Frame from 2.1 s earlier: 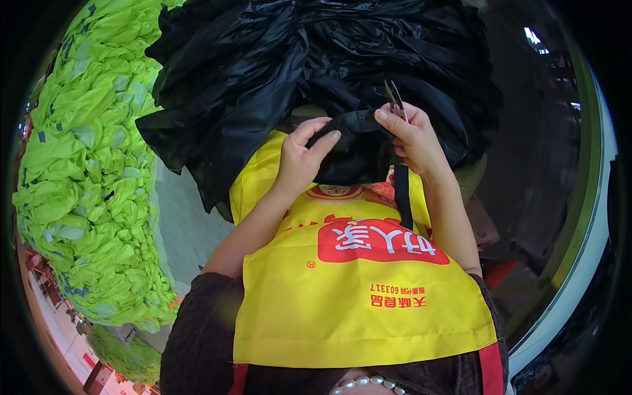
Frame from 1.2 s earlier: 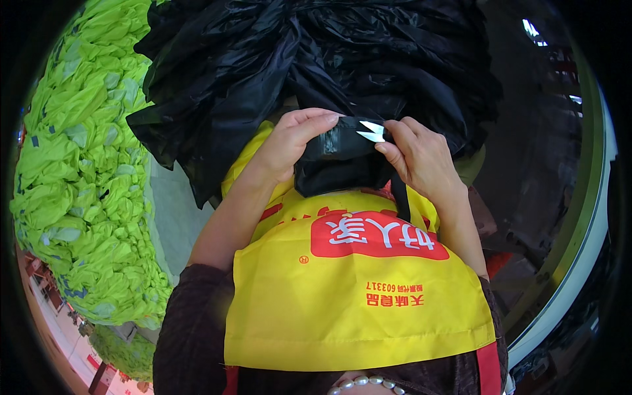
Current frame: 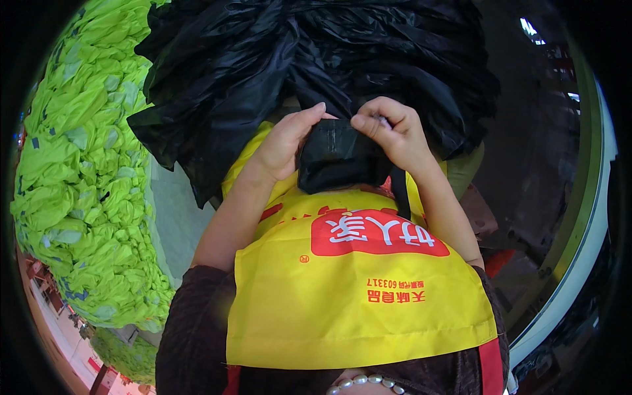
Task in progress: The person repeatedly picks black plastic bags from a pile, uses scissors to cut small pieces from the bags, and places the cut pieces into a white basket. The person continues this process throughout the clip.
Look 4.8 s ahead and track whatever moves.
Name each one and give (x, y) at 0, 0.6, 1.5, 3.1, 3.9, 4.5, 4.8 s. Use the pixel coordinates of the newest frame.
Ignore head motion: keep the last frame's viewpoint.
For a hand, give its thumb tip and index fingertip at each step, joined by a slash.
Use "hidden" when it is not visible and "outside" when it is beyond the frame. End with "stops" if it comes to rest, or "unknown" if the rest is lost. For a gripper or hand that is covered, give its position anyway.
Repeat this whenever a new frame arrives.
metal thread snips: (383, 122) (434, 111) (387, 100) (347, 119) (390, 111) (381, 146) (370, 165)
black waterproof fabric piece: (339, 156) (122, 121) (173, 130) hidden hidden hidden hidden
black waterproof fabric piece: hidden hidden (401, 88) (304, 178) (335, 159) (321, 175) (321, 189)
left hand: (321, 112)/(340, 121) (110, 158)/(117, 141) (241, 109)/(242, 95) (290, 179)/(282, 126) (325, 137)/(315, 123) (346, 132)/(350, 135) (350, 150)/(353, 155)
right hand: (360, 121)/(363, 117) (426, 107)/(427, 112) (388, 106)/(393, 105) (332, 140)/(336, 142) (377, 127)/(372, 122) (368, 157)/(379, 140) (367, 166)/(374, 162)

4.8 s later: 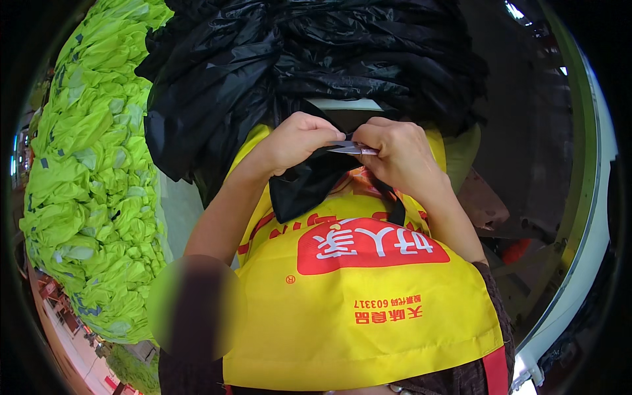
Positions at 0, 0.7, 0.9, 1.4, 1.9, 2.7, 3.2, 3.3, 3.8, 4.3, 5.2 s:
metal thread snips: (355, 148) (362, 132) (356, 134) (349, 138) (348, 132) (355, 137) (347, 185) (344, 186) (386, 98) (378, 92) (471, 84)
black waterproof fabric piece: (311, 178) (311, 170) (311, 170) (313, 170) (314, 170) (310, 142) (279, 156) (275, 158) (203, 171) hidden hidden
black waterproof fabric piece: hidden hidden hidden hidden hidden hidden hidden hidden (357, 87) (325, 94) (392, 94)
left hand: (337, 138)/(342, 144) (330, 125)/(333, 126) (332, 124)/(335, 127) (332, 125)/(338, 127) (327, 122)/(338, 124) (297, 88)/(313, 87) (221, 128)/(225, 125) (217, 131)/(220, 127) (203, 174)/(208, 168) (266, 144)/(267, 153) (299, 64)/(320, 71)
right hand: (353, 150)/(360, 145) (366, 143)/(367, 120) (361, 145)/(361, 121) (353, 146)/(353, 130) (342, 138)/(349, 129) (333, 156)/(355, 153) (356, 174)/(343, 165) (346, 181)/(335, 171) (387, 103)/(390, 98) (354, 109)/(367, 100) (450, 92)/(437, 85)

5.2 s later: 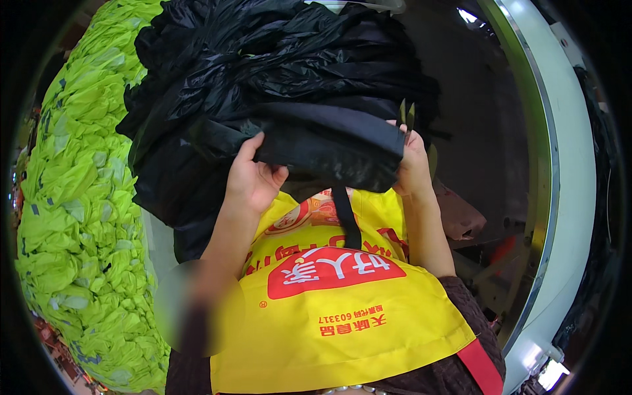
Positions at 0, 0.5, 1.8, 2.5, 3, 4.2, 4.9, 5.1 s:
metal thread snips: (406, 120) (431, 137) (410, 158) (364, 165) (420, 121) (339, 135) (386, 128) (370, 138)
black waterproof fabric piece: (336, 146) (386, 141) (347, 194) (340, 209) (140, 258) (179, 250) stops
black waterproof fabric piece: hidden hidden hidden hidden hidden (359, 134) (349, 169) (331, 166)
left hand: (255, 131)/(274, 133) (396, 192)/(398, 155) (318, 164)/(333, 160) (334, 190)/(337, 176) (112, 261)/(114, 255) (316, 173)/(319, 144) (331, 162)/(334, 145) (320, 153)/(321, 129)
right hand: (386, 133)/(375, 129) (413, 142)/(393, 127) (391, 167)/(386, 168) (339, 164)/(343, 159) (408, 120)/(412, 128) (324, 150)/(321, 122) (362, 142)/(354, 120) (353, 141)/(353, 133)

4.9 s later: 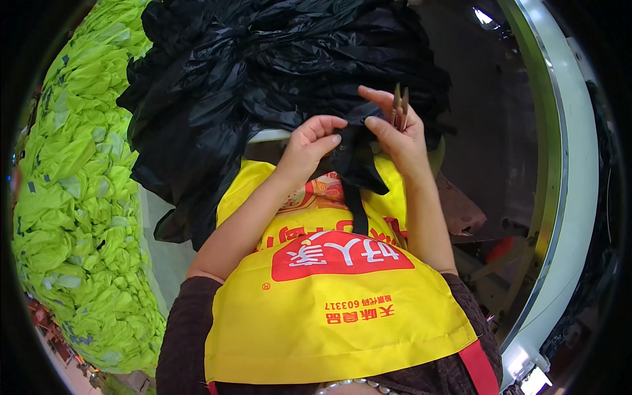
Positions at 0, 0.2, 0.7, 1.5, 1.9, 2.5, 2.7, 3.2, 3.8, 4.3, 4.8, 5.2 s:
metal thread snips: (400, 109) (383, 117) (394, 123) (370, 154) (410, 213) (368, 159) (362, 160) (406, 147) (461, 88) (399, 117) (312, 217) (372, 145)
black waterproof fabric piece: (357, 148) (341, 142) (333, 166) (334, 197) (344, 186) (339, 194) (339, 193) (344, 189) (233, 158) (169, 180) hidden hidden
black waterproof fabric piece: hidden hidden hidden hidden hidden hidden hidden hidden hidden (374, 116) (326, 151) (333, 152)
left hand: (339, 140)/(344, 123) (330, 128)/(332, 104) (303, 149)/(312, 143) (342, 164)/(348, 151) (332, 155)/(342, 151) (331, 149)/(343, 153) (331, 150)/(342, 154) (333, 153)/(343, 156) (163, 143)/(167, 134) (138, 223)/(134, 232) (312, 189)/(319, 171) (332, 209)/(337, 185)
right hand: (374, 121)/(367, 98) (365, 119)/(366, 111) (381, 131)/(377, 143) (355, 167)/(360, 165) (399, 230)/(388, 204) (366, 169)/(375, 150) (364, 170)/(371, 151) (377, 153)/(382, 136) (445, 86)/(434, 86) (391, 122)/(398, 125) (320, 210)/(309, 195) (350, 152)/(349, 148)

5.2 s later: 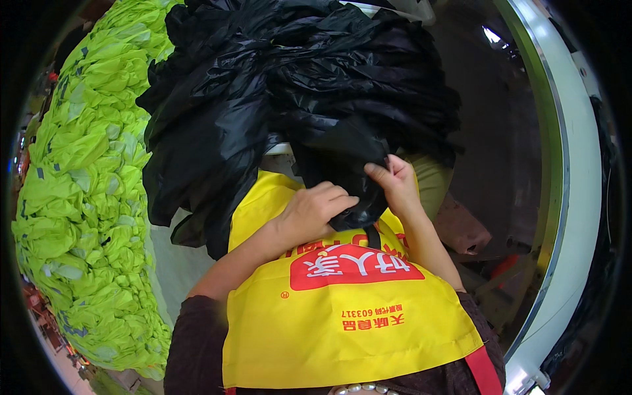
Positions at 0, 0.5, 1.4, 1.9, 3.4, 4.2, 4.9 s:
metal thread snips: (387, 163) (394, 126) (389, 179) (419, 129) (409, 144) (405, 167) (357, 249)
black waterproof fabric piece: (351, 168) (354, 162) (332, 159) (335, 154) (340, 186) (340, 200) (345, 198)
left hand: (347, 222)/(352, 199) (341, 160)/(330, 142) (263, 142)/(271, 140) (261, 167)/(277, 163) (304, 183)/(303, 178) (346, 184)/(352, 185) (348, 173)/(354, 176)
right hand: (367, 169)/(365, 164) (379, 133)/(372, 133) (374, 188)/(375, 190) (405, 129)/(402, 134) (390, 160)/(386, 155) (383, 169)/(386, 156) (359, 245)/(358, 230)

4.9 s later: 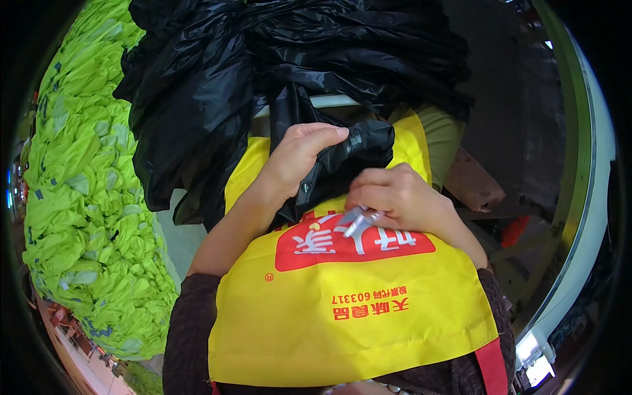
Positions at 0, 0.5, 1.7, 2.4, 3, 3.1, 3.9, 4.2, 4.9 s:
metal thread snips: (358, 221) (375, 142) hidden (366, 91) (358, 91) (348, 86) (405, 128) (427, 103) (390, 117)
black waterproof fabric piece: (344, 158) (340, 166) (349, 163) (179, 188) (171, 163) hidden hidden hidden hidden
black waterproof fabric piece: hidden hidden hidden (319, 85) (321, 95) (349, 132) (329, 122) (326, 128) (322, 151)
left hand: (341, 131)/(350, 135) (339, 133)/(350, 139) (349, 143)/(352, 150) (142, 199)/(145, 194) (224, 180)/(222, 170) (294, 175)/(288, 143) (290, 129)/(324, 133) (277, 162)/(289, 192) (320, 97)/(309, 113)
right hand: (360, 216)/(358, 200) (379, 155)/(386, 135) (523, 122)/(519, 121) (361, 94)/(364, 90) (353, 103)/(353, 102) (344, 98)/(341, 103) (395, 135)/(393, 117) (408, 114)/(401, 105) (381, 134)/(379, 124)

